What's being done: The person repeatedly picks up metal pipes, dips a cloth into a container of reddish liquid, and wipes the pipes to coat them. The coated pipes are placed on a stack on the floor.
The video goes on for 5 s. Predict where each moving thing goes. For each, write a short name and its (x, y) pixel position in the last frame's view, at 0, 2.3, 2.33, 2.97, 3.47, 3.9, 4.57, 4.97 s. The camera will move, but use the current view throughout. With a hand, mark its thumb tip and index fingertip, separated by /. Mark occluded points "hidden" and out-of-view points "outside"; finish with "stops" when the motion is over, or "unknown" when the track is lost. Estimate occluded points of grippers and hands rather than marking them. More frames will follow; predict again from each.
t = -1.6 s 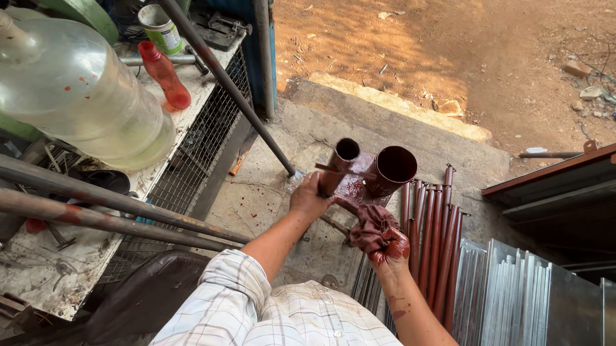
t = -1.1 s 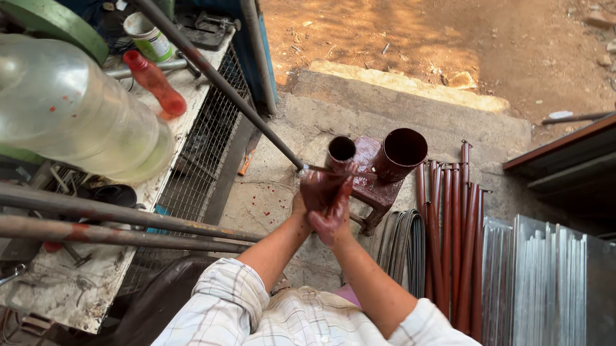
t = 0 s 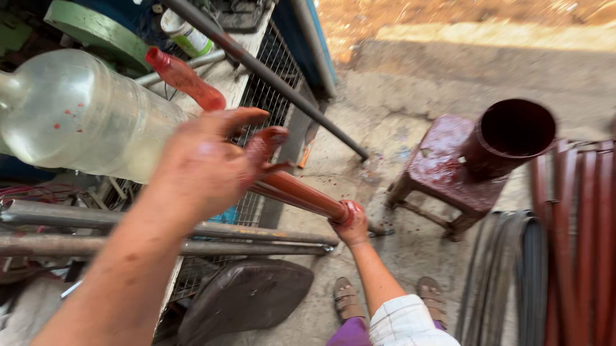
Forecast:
metal pipe with flat end bracket: (303, 197) (208, 246) (206, 247) hidden hidden (381, 214) (477, 339) (405, 307)
red-stained cloth: (345, 213) (330, 243) (329, 242) hidden hidden (347, 242) outside outside
left hand: (274, 143)/(261, 117) (131, 193)/(144, 162) (131, 193)/(144, 162) (194, 310)/(245, 264) (228, 258)/(235, 196) (190, 237)/(200, 206) (267, 272)/(289, 259) (229, 323)/(224, 286)
right hand: (330, 218)/(339, 202) (322, 253)/(324, 240) (321, 253)/(323, 240) (268, 280)/(250, 266) (289, 251)/(287, 230) (336, 242)/(348, 225) unknown

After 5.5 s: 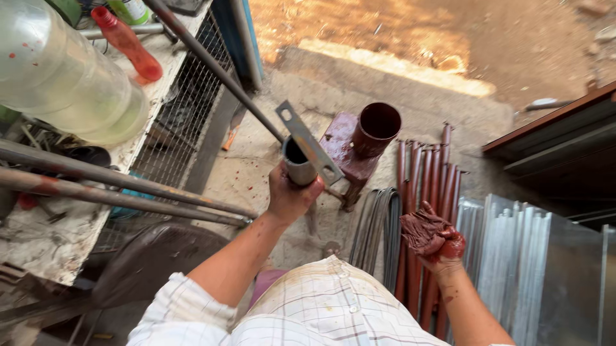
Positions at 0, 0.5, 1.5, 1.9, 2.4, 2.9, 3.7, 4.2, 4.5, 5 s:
metal pipe with flat end bracket: (303, 173) (307, 162) (272, 161) (249, 151) (231, 150) (247, 126) (197, 177) (222, 139) (216, 190) (196, 204)
red-stained cloth: (424, 232) (372, 189) (261, 137) (267, 179) (260, 185) (219, 94) (248, 201) (254, 207) (257, 210) (263, 216)
left hand: (321, 181)/(312, 169) (322, 171)/(316, 148) (249, 95)/(239, 70) (249, 89)/(221, 60) (234, 91)/(214, 76) (233, 106)/(231, 103) (162, 108)/(147, 102) (239, 146)/(234, 123) (231, 176)/(232, 145) (186, 173)/(175, 140)
right hand: (442, 233)/(423, 205) (384, 186)/(377, 168) (281, 121)/(260, 120) (259, 182)/(261, 168) (249, 192)/(257, 181) (212, 121)/(196, 99) (235, 210)/(241, 196) (206, 164)/(182, 132) (228, 209)/(200, 195) (260, 220)/(254, 212)

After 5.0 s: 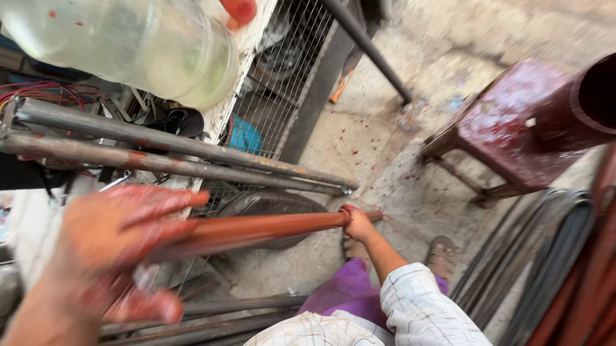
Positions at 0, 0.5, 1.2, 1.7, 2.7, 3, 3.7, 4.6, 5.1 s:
metal pipe with flat end bracket: (255, 229) (272, 325) outside outside (326, 266) (328, 285) (325, 281) (328, 255) (339, 248)
red-stained cloth: (345, 217) (347, 235) (361, 328) (418, 307) (358, 292) (395, 191) (379, 225) (353, 217) (364, 248)
left hand: (182, 316)/(183, 225) (234, 335)/(253, 192) (307, 336)/(324, 235) (331, 268)/(342, 190) (354, 274)/(344, 243) (346, 312)/(350, 276) (354, 294)/(350, 258) (345, 242)/(345, 213) (353, 272)/(360, 201)
right hand: (341, 222)/(335, 210) (287, 242)/(283, 209) (380, 325)/(342, 270) (392, 302)/(380, 276) (403, 307)/(336, 293) (416, 175)/(379, 156) (408, 219)/(369, 198) (352, 236)/(344, 200) (347, 225)/(333, 211)

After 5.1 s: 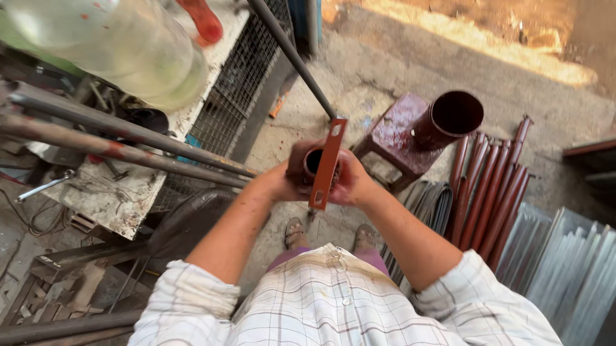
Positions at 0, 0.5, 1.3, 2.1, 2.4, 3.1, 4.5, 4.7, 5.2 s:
metal pipe with flat end bracket: (316, 175) (260, 175) (241, 164) (419, 204) (547, 236) (501, 254) hidden hidden hidden
red-stained cloth: (332, 173) (282, 190) (311, 210) (433, 273) outside outside (433, 127) (421, 131) (397, 147)
left hand: (324, 196)/(328, 143) (257, 156)/(249, 144) (186, 146)/(168, 139) (412, 207)/(406, 179) (540, 205)/(540, 175) (499, 249)/(492, 231) (282, 206)/(273, 200) (294, 195)/(287, 190) (296, 197)/(290, 193)
right hand: (322, 155)/(310, 151) (269, 200)/(273, 176) (311, 200)/(308, 201) (432, 268)/(427, 259) outside outside (449, 131)/(446, 125) (428, 127)/(427, 124) (390, 144)/(390, 140)

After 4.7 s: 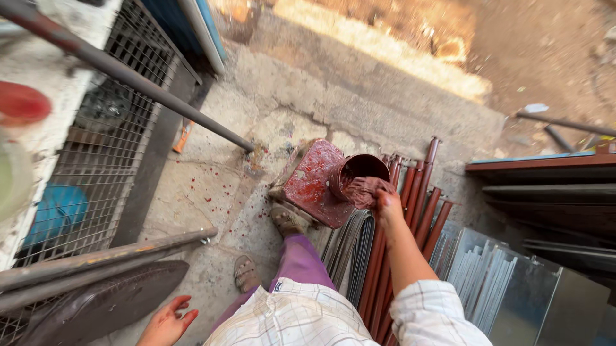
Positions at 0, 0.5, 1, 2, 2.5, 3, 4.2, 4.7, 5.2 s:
red-stained cloth: (364, 191) (336, 196) (338, 197) (342, 198) (345, 202) (348, 195) (364, 187) (369, 189) (363, 200)
left hand: (201, 307)/(192, 291) (206, 301)/(198, 288) (210, 299)/(203, 286) (219, 299)/(210, 287) (220, 294)/(212, 282) (223, 302)/(214, 289) (235, 307)/(225, 294) (234, 307)/(225, 295) (296, 247)/(298, 224)
right hand: (373, 187)/(371, 181) (328, 193)/(327, 186) (332, 193)/(335, 189) (337, 181)/(332, 186) (344, 187)/(341, 188) (349, 183)/(349, 181) (364, 184)/(359, 185) (370, 188)/(365, 189) (366, 197)/(357, 183)

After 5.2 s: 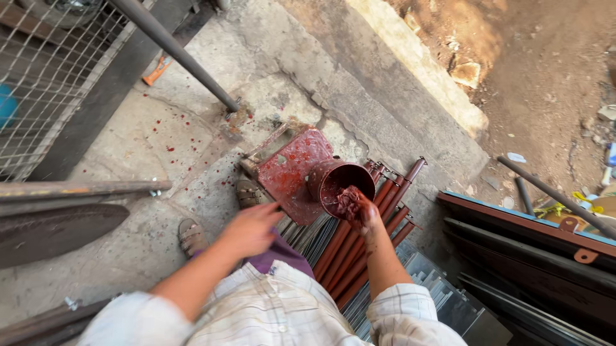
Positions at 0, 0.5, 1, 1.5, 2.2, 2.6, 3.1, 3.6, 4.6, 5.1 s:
red-stained cloth: (349, 204) (365, 211) (355, 206) (383, 225) (393, 228) (344, 191) (187, 269) (88, 342) (58, 316) outside
left hand: (270, 236)/(279, 213) (310, 198)/(321, 188) (308, 200)/(325, 189) (310, 202)/(329, 191) (315, 207)/(332, 181) (264, 212)/(264, 194) (156, 278)/(165, 257) (16, 340)/(22, 324) outside outside
right hand: (354, 202)/(349, 184) (368, 209)/(363, 198) (360, 198)/(354, 192) (389, 228)/(380, 207) (400, 227)/(394, 208) (358, 189)/(354, 170) (205, 286)/(186, 249) outside/(62, 312) (14, 328)/outside outside

